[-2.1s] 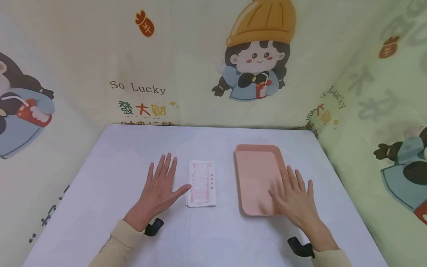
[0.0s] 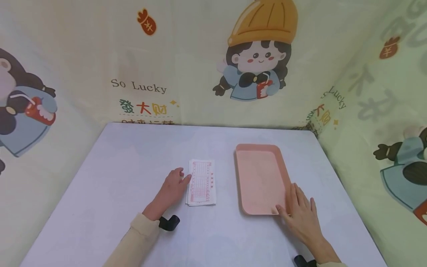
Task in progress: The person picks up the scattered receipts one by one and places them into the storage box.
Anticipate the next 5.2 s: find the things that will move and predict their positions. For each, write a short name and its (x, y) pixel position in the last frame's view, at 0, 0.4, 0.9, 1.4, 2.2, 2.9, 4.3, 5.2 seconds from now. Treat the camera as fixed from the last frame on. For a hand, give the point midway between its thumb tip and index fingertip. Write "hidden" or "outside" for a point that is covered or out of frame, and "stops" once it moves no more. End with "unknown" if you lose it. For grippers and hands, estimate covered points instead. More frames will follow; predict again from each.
white receipt with red print: (202, 182) (202, 182) (202, 182) (199, 182) (194, 177) (209, 174) (247, 174) (263, 176)
left hand: (185, 175) (184, 178) (189, 180) (188, 181) (185, 174) (198, 168) (237, 167) (241, 166)

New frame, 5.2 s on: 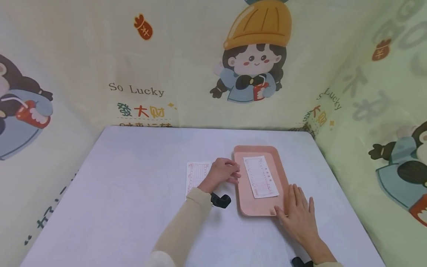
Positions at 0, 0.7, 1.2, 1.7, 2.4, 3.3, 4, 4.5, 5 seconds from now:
white receipt with red print: (197, 177) (197, 177) (197, 177) (197, 177) (197, 177) (197, 187) (196, 186) (196, 183) (193, 180)
left hand: (238, 167) (213, 161) (192, 162) (181, 167) (181, 175) (186, 178) (186, 178) (185, 176) (181, 173)

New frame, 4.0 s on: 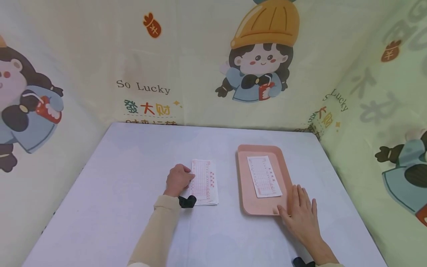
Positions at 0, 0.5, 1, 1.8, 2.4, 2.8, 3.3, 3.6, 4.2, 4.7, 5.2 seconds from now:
white receipt with red print: (202, 182) (201, 179) (198, 177) (203, 175) (214, 173) (226, 173) (241, 176) (248, 177) (255, 176) (260, 179) (260, 179)
left hand: (190, 176) (189, 173) (186, 171) (193, 166) (204, 164) (216, 164) (231, 167) (238, 168) (246, 166) (236, 163) (222, 164)

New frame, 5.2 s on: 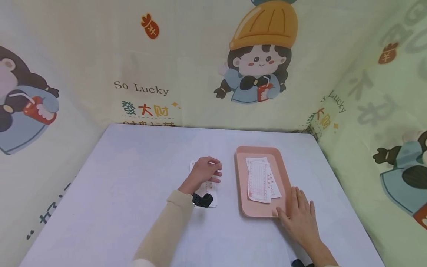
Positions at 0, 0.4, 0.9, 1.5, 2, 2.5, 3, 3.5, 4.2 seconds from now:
white receipt with red print: (207, 189) (207, 189) (207, 189) (207, 189) (207, 189) (203, 184) stops
left hand: (220, 165) (206, 166) (191, 168) (184, 170) (185, 175) (188, 178) stops

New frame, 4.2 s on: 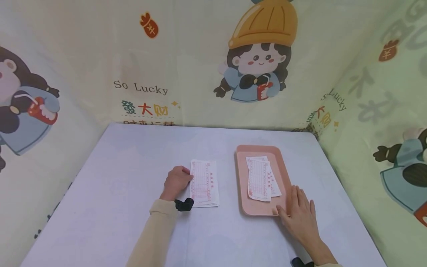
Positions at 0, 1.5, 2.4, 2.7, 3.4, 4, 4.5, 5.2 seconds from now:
white receipt with red print: (202, 181) (204, 177) (222, 174) (231, 176) (246, 176) (256, 178) (259, 180) (259, 180)
left hand: (189, 177) (191, 169) (209, 166) (218, 168) (234, 168) (244, 168) (244, 167) (228, 164)

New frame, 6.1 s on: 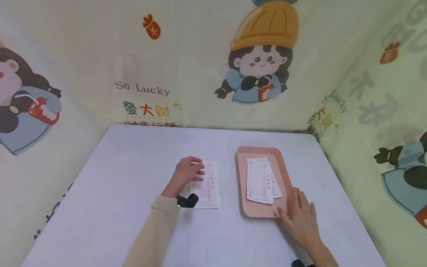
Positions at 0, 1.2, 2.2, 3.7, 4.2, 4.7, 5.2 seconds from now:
white receipt with red print: (206, 186) (206, 186) (206, 184) (204, 179) (213, 174) (225, 171) (234, 174)
left hand: (201, 164) (185, 172) (190, 177) (190, 173) (197, 168) (209, 166) (218, 168)

